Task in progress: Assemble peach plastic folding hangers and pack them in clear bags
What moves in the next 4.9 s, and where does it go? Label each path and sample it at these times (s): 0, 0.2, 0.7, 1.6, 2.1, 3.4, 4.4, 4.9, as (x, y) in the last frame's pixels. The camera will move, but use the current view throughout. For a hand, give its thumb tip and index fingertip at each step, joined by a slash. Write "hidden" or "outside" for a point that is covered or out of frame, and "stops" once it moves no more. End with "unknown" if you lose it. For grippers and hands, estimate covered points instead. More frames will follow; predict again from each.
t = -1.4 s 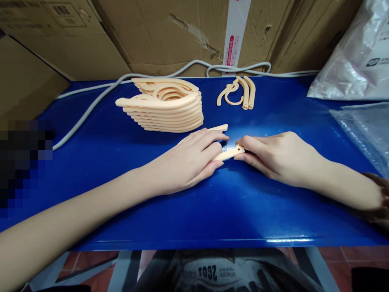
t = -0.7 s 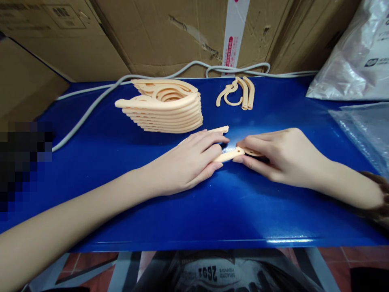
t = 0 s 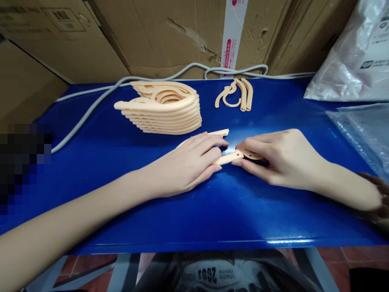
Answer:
peach folding hanger: (208, 150) (208, 150) (209, 151) (215, 164) (218, 160) (217, 159) (215, 160) (212, 160)
small peach S-shaped clip: (230, 90) (230, 90) (230, 90) (230, 90) hidden hidden (228, 83) (221, 93)
left hand: (221, 167)/(219, 165) (220, 167)/(219, 165) (221, 168)/(220, 169) (217, 169)/(224, 170) (210, 163)/(229, 165) (210, 163)/(227, 163) (210, 163)/(227, 163) (217, 163)/(221, 153)
right hand: (239, 158)/(241, 159) (238, 158)/(241, 159) (239, 161)/(242, 162) (233, 201)/(234, 176) (210, 83)/(201, 78) (191, 95)/(195, 101) (230, 90)/(227, 91) (249, 99)/(253, 103)

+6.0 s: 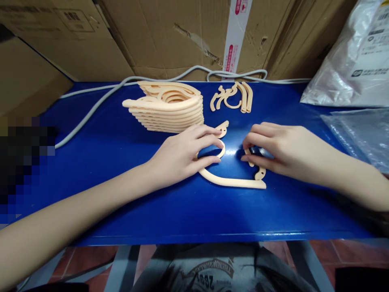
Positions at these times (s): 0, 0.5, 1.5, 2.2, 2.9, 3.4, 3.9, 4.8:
peach folding hanger: (222, 159) (221, 164) (219, 153) (221, 149) (234, 151) (230, 157) (231, 132) (175, 75)
left hand: (219, 157)/(222, 149) (218, 152)/(218, 147) (196, 142)/(219, 145) (208, 138)/(219, 129) (217, 154)/(224, 131) (226, 181)/(234, 124) (221, 154)/(233, 100) (169, 97)/(157, 25)
right hand: (244, 157)/(249, 154) (229, 208)/(234, 189) (244, 153)/(232, 153) (243, 144)/(235, 130) (231, 179)/(227, 138) (237, 159)/(229, 141) (253, 123)/(251, 137) (245, 139)/(238, 127)

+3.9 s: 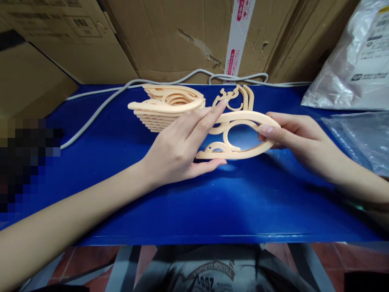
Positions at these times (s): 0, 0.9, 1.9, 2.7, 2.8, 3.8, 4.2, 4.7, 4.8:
peach folding hanger: (233, 135) (180, 81) (169, 93) stops
peach hanger hook: (234, 102) (234, 102) (234, 102) (234, 102) (234, 102) (234, 102) (235, 108) (242, 141) (243, 141)
small peach S-shaped clip: (227, 97) (227, 97) (227, 97) (227, 97) (227, 97) (227, 97) (227, 102) (233, 139) (232, 139)
left hand: (223, 157)/(236, 104) (174, 101)/(164, 34) (165, 110)/(162, 78) (166, 117)/(163, 70) (165, 118)/(163, 71) (232, 180)/(237, 152) (232, 178)/(238, 150) (232, 173)/(235, 143) (231, 173)/(234, 144)
right hand: (255, 127)/(253, 140) (247, 142)/(240, 130) (239, 155)/(233, 136) (240, 155)/(234, 136) (239, 155)/(234, 136) (240, 134)/(235, 118) (236, 137)/(231, 121) (252, 120)/(242, 114) (251, 122)/(244, 109)

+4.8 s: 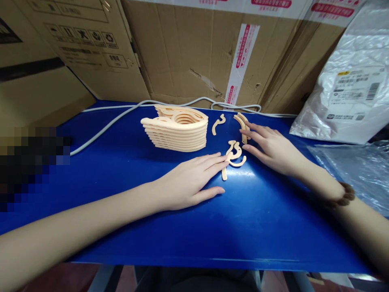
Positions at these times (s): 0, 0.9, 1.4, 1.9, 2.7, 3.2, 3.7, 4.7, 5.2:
peach hanger hook: (237, 162) (231, 168) (223, 170) (219, 167) (224, 171) (245, 135) (243, 149) (242, 150) (243, 142)
peach hanger arm: (243, 127) (242, 167) (242, 167) (242, 167) (242, 167) (242, 167) (242, 167) (209, 187) (216, 185)
peach hanger arm: (247, 123) (236, 145) stops
small peach S-shaped clip: (218, 122) (218, 122) (213, 147) (213, 141) stops
small peach S-shaped clip: (227, 160) (226, 157) (220, 160) (225, 169) (225, 192) (216, 168) (220, 149) stops
left hand: (225, 191)/(229, 164) (223, 187)/(232, 170) (217, 178)/(228, 173) (214, 175)/(232, 161) (229, 195)/(229, 153) (215, 176)/(223, 142) (222, 184)/(224, 158) (220, 186)/(217, 174) (217, 189)/(229, 173)
right hand: (244, 145)/(239, 133) (235, 128)/(226, 120) (220, 145)/(219, 146) (242, 157)/(230, 155) (223, 181)/(226, 176) (239, 148)/(243, 158) (237, 154)/(251, 172) (231, 149)/(231, 168) (233, 146)/(229, 154)

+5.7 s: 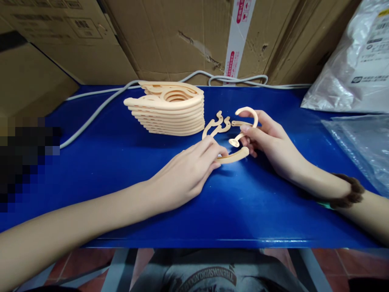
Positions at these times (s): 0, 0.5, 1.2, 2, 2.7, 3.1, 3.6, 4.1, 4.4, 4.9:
peach hanger hook: (252, 119) (254, 120) (247, 122) (241, 121) (245, 117) (247, 115) (245, 122) (245, 115) (242, 113) (233, 114)
peach hanger arm: (225, 160) (212, 150) (209, 146) (204, 154) (202, 152) (202, 150) (204, 151) (193, 151) (189, 156) (191, 156)
peach hanger arm: (242, 124) (242, 124) (242, 124) (242, 124) (242, 124) (242, 124) (242, 124) (242, 124) (257, 126) (256, 126)
left hand: (218, 161)/(227, 159) (218, 151)/(209, 157) (217, 147)/(219, 139) (223, 158)/(239, 137) (225, 161)/(240, 147) (227, 159)/(239, 142) (224, 156)/(238, 144) (222, 151)/(223, 145) (218, 152)/(222, 149) (226, 150)/(218, 156)
right hand: (239, 127)/(236, 116) (238, 130)/(237, 110) (238, 130)/(235, 120) (239, 137)/(235, 140) (240, 145)/(241, 150) (242, 140)/(245, 148) (239, 144)/(239, 149) (239, 139)/(231, 135) (249, 120)/(249, 112) (251, 128)/(252, 126)

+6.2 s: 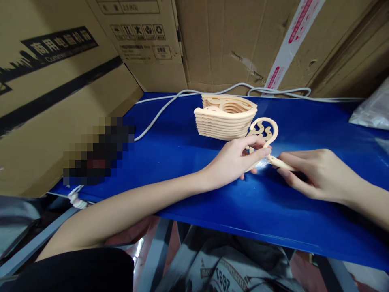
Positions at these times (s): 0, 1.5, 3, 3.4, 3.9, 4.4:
peach hanger hook: (272, 129) (276, 143) (280, 139) (295, 132) (299, 141) (287, 142)
peach hanger arm: (240, 166) (242, 177) (230, 165) (283, 176) (290, 164) (289, 178)
peach hanger arm: (283, 165) (279, 172) (297, 140) (301, 124) (296, 131) (283, 134)
small peach S-shaped clip: (266, 135) (266, 135) (266, 135) (266, 135) (265, 145) (262, 155)
left hand: (273, 150)/(271, 152) (272, 167)/(276, 167) (274, 176)/(270, 159) (273, 178)/(259, 172) (264, 169)/(265, 159) (267, 172)/(266, 163)
right hand: (277, 172)/(288, 176) (279, 176)/(275, 170) (289, 164)/(280, 159) (300, 144)/(298, 142) (312, 141)/(300, 140) (302, 143)/(290, 143)

